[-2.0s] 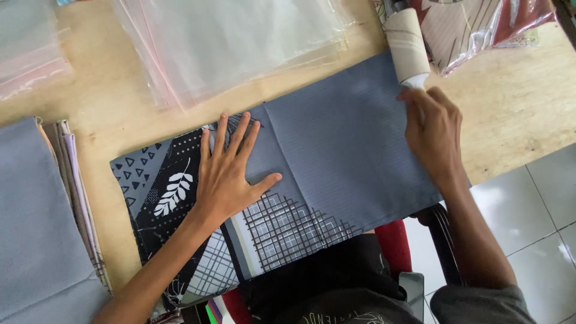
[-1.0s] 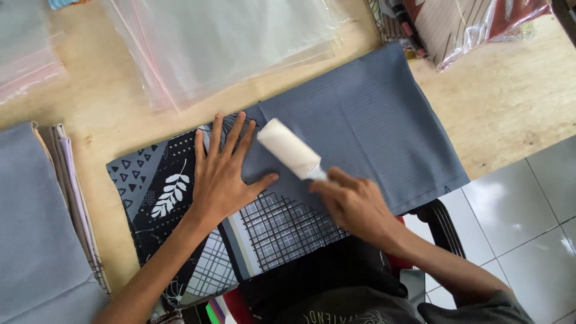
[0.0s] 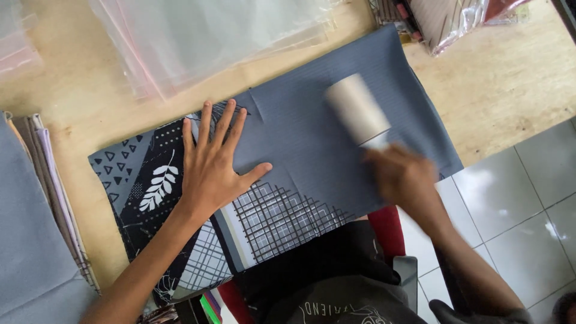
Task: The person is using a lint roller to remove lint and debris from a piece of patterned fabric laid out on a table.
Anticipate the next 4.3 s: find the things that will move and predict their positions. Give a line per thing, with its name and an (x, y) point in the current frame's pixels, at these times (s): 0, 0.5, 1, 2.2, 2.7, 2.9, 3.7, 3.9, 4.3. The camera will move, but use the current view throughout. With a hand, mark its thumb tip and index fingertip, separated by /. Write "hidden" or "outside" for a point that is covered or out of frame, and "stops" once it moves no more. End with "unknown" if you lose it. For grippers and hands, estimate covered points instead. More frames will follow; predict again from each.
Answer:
white lint roller: (363, 118) (306, 183) (435, 124) (412, 157) (333, 199) (393, 164) (347, 87) (397, 47) (218, 149)
left hand: (272, 166)/(243, 108) (273, 165)/(244, 107) (275, 172)/(249, 108) (276, 197)/(274, 134) (277, 197)/(275, 134) (276, 196)/(275, 133) (314, 249)/(333, 208) (317, 249)/(332, 209) (260, 282)/(242, 257)
right hand: (386, 160)/(364, 159) (336, 223)/(320, 221) (439, 171)/(420, 170) (424, 198)/(405, 198) (347, 245)/(341, 245) (400, 209)/(389, 207) (376, 130)/(354, 124) (406, 94)/(397, 91) (266, 172)/(258, 139)

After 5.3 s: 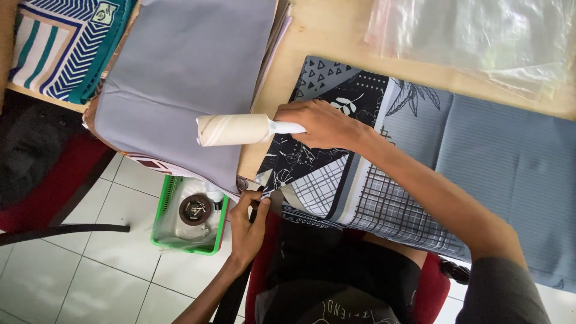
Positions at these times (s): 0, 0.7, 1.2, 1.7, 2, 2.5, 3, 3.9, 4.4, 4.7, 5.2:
white lint roller: (246, 129) (242, 133) (235, 127) (306, 141) (328, 127) (382, 57) (343, 181) (517, 240) (426, 220) outside (485, 139)
left hand: (264, 198)/(268, 200) (266, 198)/(267, 198) (254, 192)/(256, 193) (303, 206)/(310, 191) (309, 205)/(312, 176) (318, 166)/(314, 145) (340, 151)/(341, 119) (355, 176)/(346, 124) (358, 176)/(345, 125) (356, 175)/(344, 124) (419, 153)/(441, 108)
right hand: (295, 128)/(269, 123) (295, 130)/(264, 123) (290, 125)/(261, 119) (338, 167)/(332, 153) (360, 140)/(357, 130) (394, 107)/(394, 89) (340, 238)/(334, 238) (486, 288)/(482, 288) (426, 278)/(410, 277) (561, 321)/(549, 319) (471, 208)/(458, 191)

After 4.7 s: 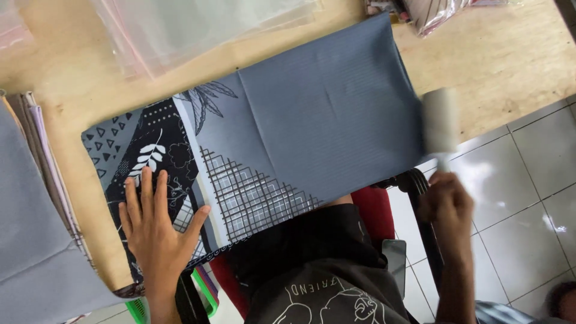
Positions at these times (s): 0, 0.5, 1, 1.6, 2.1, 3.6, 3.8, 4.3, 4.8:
white lint roller: (440, 131) (286, 92) (376, 29) (346, 79) (323, 143) (429, 79) (398, 25) (207, 128) (212, 184)
left hand: (208, 208)/(163, 171) (241, 147)/(220, 101) (237, 127)/(219, 86) (237, 129)/(217, 86) (237, 130)/(216, 84) (208, 115)/(184, 88) (163, 109)/(140, 101) (131, 110)/(126, 113) (121, 106)/(118, 91)
right hand: (439, 183)/(431, 189) (321, 153)/(302, 148) (388, 81)/(377, 81) (367, 124)/(358, 128) (349, 200)/(333, 195) (397, 141)/(417, 135) (372, 80)/(368, 83) (252, 139)/(252, 121) (252, 174)/(245, 161)

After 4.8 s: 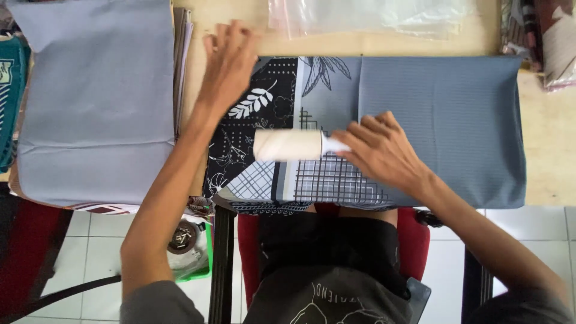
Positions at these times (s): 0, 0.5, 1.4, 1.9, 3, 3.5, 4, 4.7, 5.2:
white lint roller: (298, 145) (288, 146) (293, 99) (457, 60) (394, 117) (464, 128) (501, 174) (503, 189) (391, 144)
left hand: (251, 52)/(256, 39) (260, 159)/(241, 115) (278, 87)/(257, 57) (279, 89)/(258, 51) (332, 105)/(326, 61) (331, 104)/(326, 59) (328, 105)/(325, 60) (293, 162)/(282, 118) (286, 199)/(284, 163)
right hand: (337, 150)/(335, 137) (324, 145)/(321, 137) (311, 143)/(303, 143) (441, 104)/(432, 105) (407, 163)/(393, 161) (459, 194)/(438, 179) (483, 218)/(467, 216) (490, 236)/(476, 234) (422, 189)/(434, 161)

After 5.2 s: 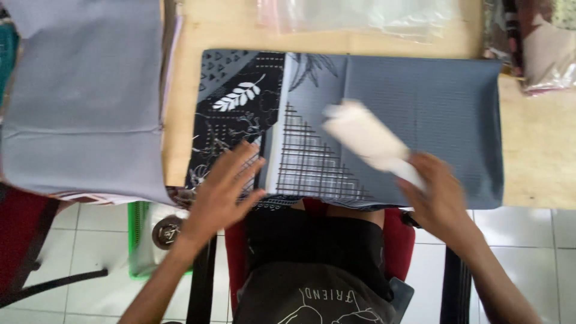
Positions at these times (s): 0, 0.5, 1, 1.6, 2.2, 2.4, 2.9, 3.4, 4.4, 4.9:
white lint roller: (373, 142) (232, 92) (222, 137) (229, 53) (225, 102) (224, 141) (253, 180) (324, 174) (484, 193) (372, 184)
left hand: (267, 192)/(267, 157) (271, 202)/(274, 173) (255, 210)/(251, 189) (247, 197)/(239, 187) (238, 49)/(245, 64) (250, 66)/(249, 75) (223, 71)/(243, 73) (267, 145)/(264, 117) (279, 166)/(264, 110) (278, 165)/(262, 110)
right hand: (402, 187)/(414, 160) (271, 97)/(261, 90) (263, 136)/(256, 128) (269, 66)/(256, 49) (264, 103)/(255, 97) (272, 145)/(255, 135) (286, 223)/(282, 209) (326, 216)/(314, 216) (476, 232)/(456, 227) (380, 224)/(369, 221)

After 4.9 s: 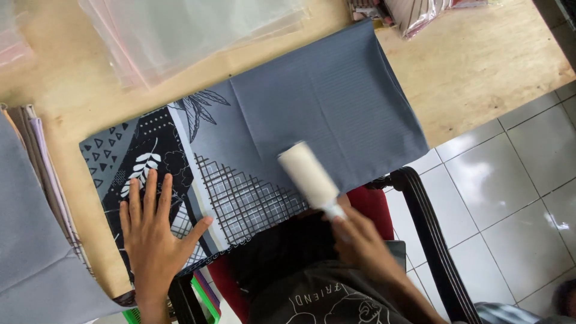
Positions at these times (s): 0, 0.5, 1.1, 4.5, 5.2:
white lint roller: (313, 184) (410, 120) (337, 102) hidden (489, 223)
gray and black patterned fabric: (252, 150) (252, 150) (252, 150) (304, 268) (320, 302)
left hand: (211, 221)/(167, 175) (210, 205)/(177, 162) (245, 136)/(222, 90) outside outside
right hand: (336, 219)/(327, 219) (418, 167)/(410, 159) (351, 140)/(356, 128) unknown

